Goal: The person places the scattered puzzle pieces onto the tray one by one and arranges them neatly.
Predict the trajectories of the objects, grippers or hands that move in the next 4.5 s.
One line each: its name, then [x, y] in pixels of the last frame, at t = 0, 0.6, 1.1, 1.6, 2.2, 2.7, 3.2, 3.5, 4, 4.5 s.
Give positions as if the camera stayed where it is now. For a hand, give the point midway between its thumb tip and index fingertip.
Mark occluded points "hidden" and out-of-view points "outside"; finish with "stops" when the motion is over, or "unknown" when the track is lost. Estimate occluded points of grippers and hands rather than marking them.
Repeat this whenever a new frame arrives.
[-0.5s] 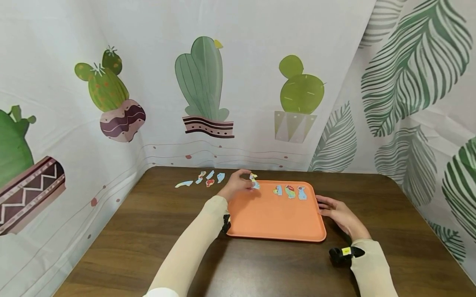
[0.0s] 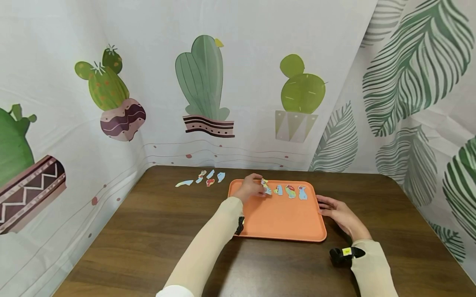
left hand: [265, 184] [268, 188] [268, 188] [266, 186] [245, 173] [216, 173] [209, 180] [209, 182] [211, 183] [215, 180]

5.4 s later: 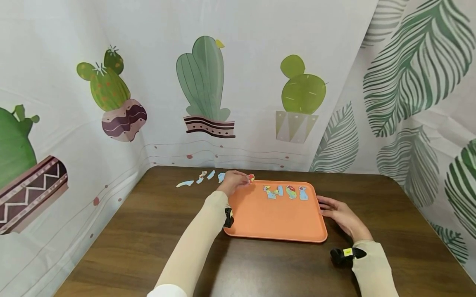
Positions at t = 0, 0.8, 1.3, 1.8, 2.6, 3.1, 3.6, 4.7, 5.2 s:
small red puzzle piece: [251, 177] [256, 187] stops
wide light blue puzzle piece: [221, 177] [221, 177] [221, 177] [221, 177] [221, 177] [221, 177] [223, 176] [224, 176] [235, 178]
left hand: [250, 178] [255, 186] [256, 186] [254, 181] [220, 172] [221, 176] [223, 178] [223, 176] [236, 178]

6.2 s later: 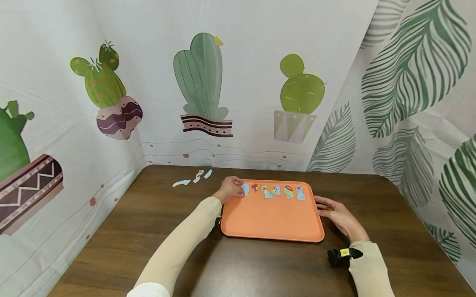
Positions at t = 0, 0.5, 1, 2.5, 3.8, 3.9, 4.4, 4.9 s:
curved blue and green puzzle piece: [181, 182] [181, 182] [181, 182] [186, 182] [206, 178] [211, 178] [230, 185] [235, 187]
left hand: [245, 188] [243, 183] [220, 170] [181, 185] [206, 176] [210, 176] [229, 181] [236, 184]

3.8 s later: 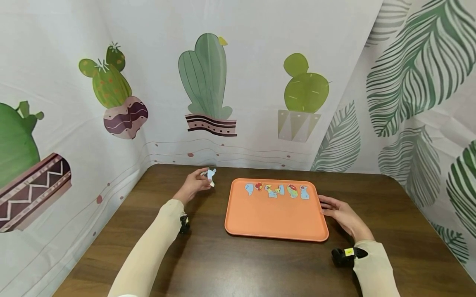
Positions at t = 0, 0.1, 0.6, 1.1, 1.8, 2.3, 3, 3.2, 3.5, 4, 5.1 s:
curved blue and green puzzle piece: [210, 177] [215, 177] [234, 184] [239, 187] stops
long cartoon-patterned puzzle piece: [203, 175] [203, 175] [203, 175] [203, 175] [203, 175] [203, 175] [203, 175] [203, 175] [203, 174] [202, 176] [213, 177]
left hand: [210, 175] [214, 175] [233, 181] [239, 184] [238, 186] [223, 178] [199, 174] [200, 175] [201, 178] [202, 176] [212, 176]

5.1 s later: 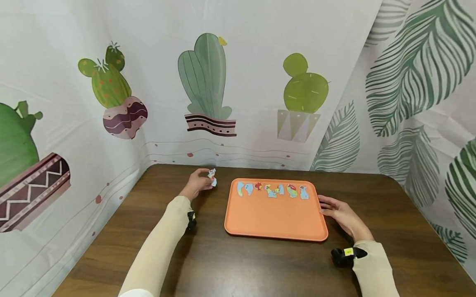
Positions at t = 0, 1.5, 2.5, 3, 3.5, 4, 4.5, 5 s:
long cartoon-patterned puzzle piece: [213, 177] [292, 189] [307, 208] stops
left hand: [211, 176] [291, 188] [307, 207] [308, 208] [306, 208] [296, 196] [270, 176] [234, 165]

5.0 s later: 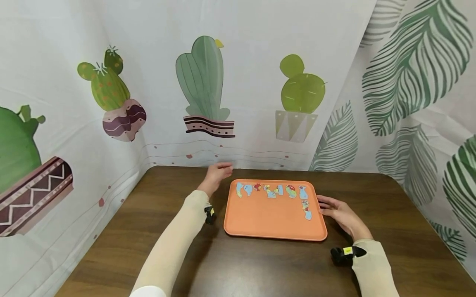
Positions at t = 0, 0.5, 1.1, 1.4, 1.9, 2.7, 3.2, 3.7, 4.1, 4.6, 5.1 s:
narrow light blue puzzle piece: [211, 174] [211, 174] [211, 174] [212, 174] [213, 174] [218, 174] [225, 172] [248, 177] [272, 183] [292, 197] [294, 206]
left hand: [233, 166] [210, 165] [210, 169] [211, 172] [212, 176] [216, 173] [224, 170] [247, 174] [272, 179] [292, 194] [294, 203]

